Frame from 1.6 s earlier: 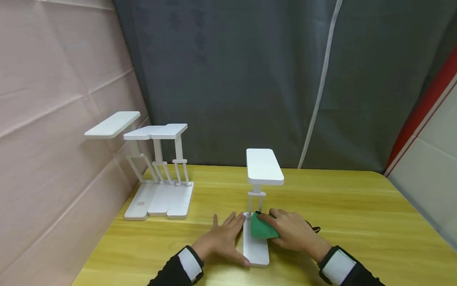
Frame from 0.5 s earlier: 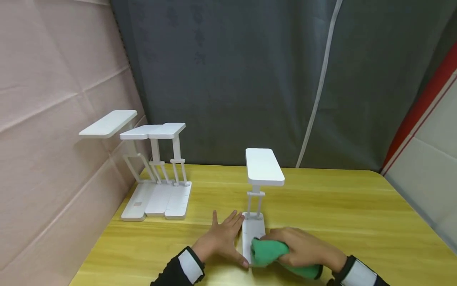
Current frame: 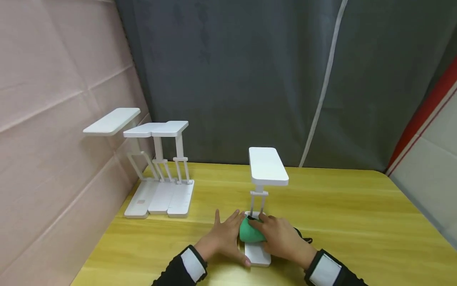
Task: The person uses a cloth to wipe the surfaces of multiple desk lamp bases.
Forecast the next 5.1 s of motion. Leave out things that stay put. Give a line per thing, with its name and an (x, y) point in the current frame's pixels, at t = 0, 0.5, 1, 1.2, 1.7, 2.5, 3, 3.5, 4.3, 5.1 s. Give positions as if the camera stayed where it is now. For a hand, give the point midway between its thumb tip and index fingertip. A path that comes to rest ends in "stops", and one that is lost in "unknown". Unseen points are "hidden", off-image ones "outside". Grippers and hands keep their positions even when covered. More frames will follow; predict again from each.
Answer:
green cloth: (252, 231) (261, 261) (282, 211) (276, 213) (276, 237) (250, 276) (267, 277) (259, 279) (279, 278) (275, 244)
right hand: (259, 235) (264, 261) (286, 217) (285, 215) (284, 239) outside outside outside (282, 285) (274, 247)

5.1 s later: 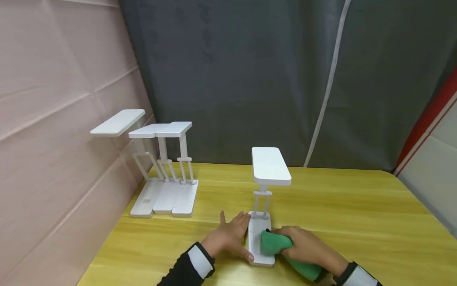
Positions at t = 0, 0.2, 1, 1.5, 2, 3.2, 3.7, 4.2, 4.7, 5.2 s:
green cloth: (278, 244) (282, 261) (260, 235) (271, 266) (281, 218) (288, 233) (279, 229) (290, 268) (254, 227) (264, 257)
right hand: (277, 247) (280, 267) (266, 238) (271, 269) (289, 220) (291, 236) (287, 233) (288, 265) (263, 230) (269, 261)

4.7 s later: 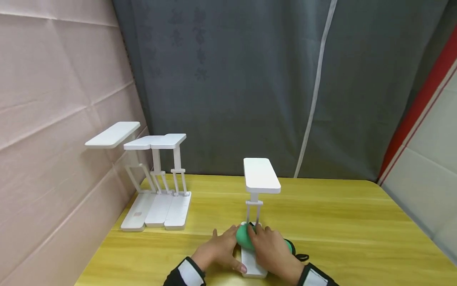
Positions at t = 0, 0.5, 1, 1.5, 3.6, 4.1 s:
green cloth: (246, 237) (257, 267) (262, 236) (271, 269) (287, 278) (292, 281)
white folding desk lamp: (254, 203) (254, 202) (254, 202) (254, 203) (332, 182) (332, 182)
left hand: (247, 250) (245, 250) (247, 250) (246, 249) (244, 211) (174, 213)
right hand: (256, 239) (262, 270) (270, 241) (275, 270) outside outside

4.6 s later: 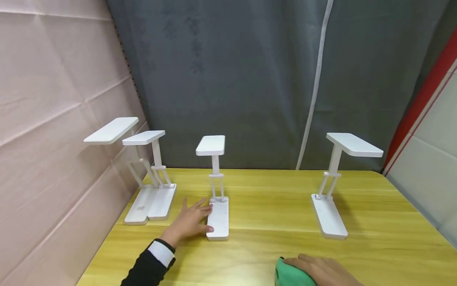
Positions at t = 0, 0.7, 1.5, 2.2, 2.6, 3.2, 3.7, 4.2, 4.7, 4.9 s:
green cloth: hidden (273, 234) (271, 271) (253, 229) (256, 258) (280, 212) (275, 232) (282, 259) (272, 216) (274, 227)

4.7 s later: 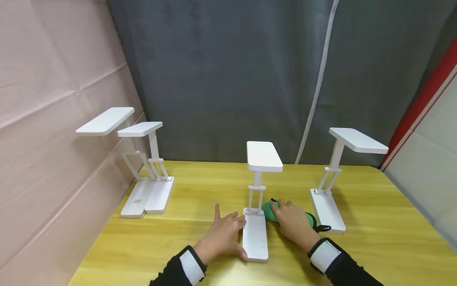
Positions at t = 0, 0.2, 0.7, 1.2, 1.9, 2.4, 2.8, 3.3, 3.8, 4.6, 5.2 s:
green cloth: (271, 211) (273, 222) (277, 253) (248, 278) (275, 278) (248, 275) (273, 278) (252, 222) (258, 257) (271, 240) (259, 223)
right hand: (278, 215) (279, 224) (283, 254) outside outside (246, 285) outside (261, 225) (266, 259) (276, 241) (264, 228)

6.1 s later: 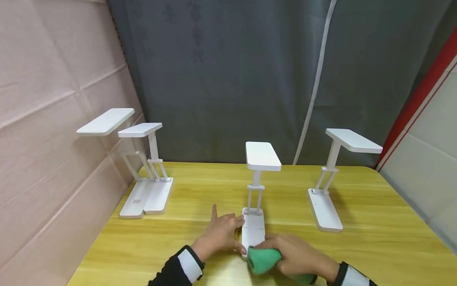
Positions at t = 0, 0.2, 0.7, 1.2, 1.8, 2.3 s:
green cloth: (264, 260) (274, 210) (271, 226) (285, 271) (314, 273) (318, 275)
white folding desk lamp: (256, 188) (256, 188) (256, 187) (256, 187) (287, 170) (302, 166)
left hand: (248, 239) (248, 241) (248, 239) (248, 238) (280, 219) (294, 214)
right hand: (269, 251) (278, 215) (279, 228) (285, 271) (308, 283) (312, 285)

